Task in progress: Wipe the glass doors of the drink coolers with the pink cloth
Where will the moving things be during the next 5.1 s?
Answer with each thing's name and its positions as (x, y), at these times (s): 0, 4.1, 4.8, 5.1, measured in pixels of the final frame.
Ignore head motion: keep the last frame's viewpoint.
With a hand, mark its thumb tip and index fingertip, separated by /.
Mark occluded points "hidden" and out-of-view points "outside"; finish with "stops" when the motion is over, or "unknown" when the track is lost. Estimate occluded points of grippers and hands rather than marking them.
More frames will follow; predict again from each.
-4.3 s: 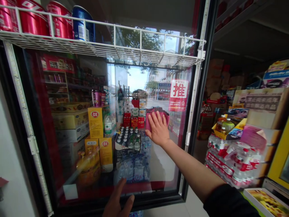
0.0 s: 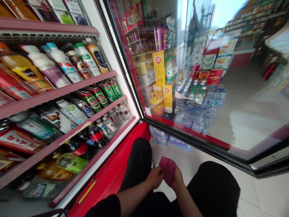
pink cloth: (168, 169) hidden (130, 99) (135, 64)

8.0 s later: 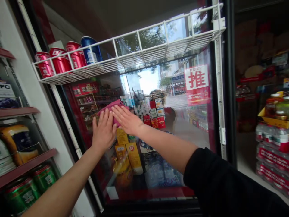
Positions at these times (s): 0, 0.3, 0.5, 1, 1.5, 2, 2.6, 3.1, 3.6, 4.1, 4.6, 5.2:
pink cloth: (113, 113) (134, 108) (151, 104) (185, 95) (199, 102) (194, 117) (171, 125) (158, 113) (150, 118) (141, 123) (124, 105) (127, 139)
left hand: (116, 124)/(112, 111) (138, 119)/(135, 105) (152, 115)/(151, 101) (186, 108)/(186, 93) (200, 115)/(201, 101) (194, 129)/(195, 115) (172, 138)/(171, 124) (158, 124)/(157, 111) (150, 130)/(148, 116) (139, 134)/(137, 121) (125, 116)/(121, 102) (126, 149)/(124, 136)
right hand: (118, 125)/(112, 111) (140, 121)/(135, 106) (154, 118)/(150, 102) (186, 111)/(184, 94) (198, 118)/(199, 102) (195, 130)/(193, 116) (174, 139)/(171, 125) (162, 126)/(158, 110) (153, 132)/(149, 116) (144, 137)/(138, 121) (128, 118)/(123, 101) (131, 151)/(124, 137)

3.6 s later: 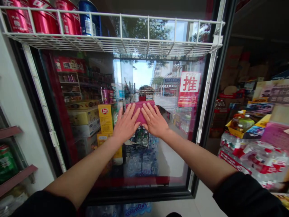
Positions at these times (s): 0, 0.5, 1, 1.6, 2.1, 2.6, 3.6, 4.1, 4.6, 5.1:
pink cloth: (141, 112) (131, 115) (117, 93) (113, 129) (93, 88) (94, 134) (60, 96) (66, 119) (70, 135) (87, 210)
left hand: (139, 123)/(139, 109) (127, 125)/(128, 112) (116, 105)/(114, 88) (110, 138)/(110, 125) (92, 101)/(89, 84) (92, 143)/(91, 131) (57, 110)/(56, 95) (62, 132)/(64, 117) (63, 147)/(71, 134) (82, 198)/(85, 204)
right hand: (142, 125)/(140, 109) (132, 128)/(128, 112) (118, 107)/(116, 88) (115, 140)/(110, 126) (95, 102)/(90, 83) (98, 144)/(90, 131) (57, 110)/(49, 95) (61, 135)/(58, 120) (73, 147)/(66, 137) (89, 200)/(90, 202)

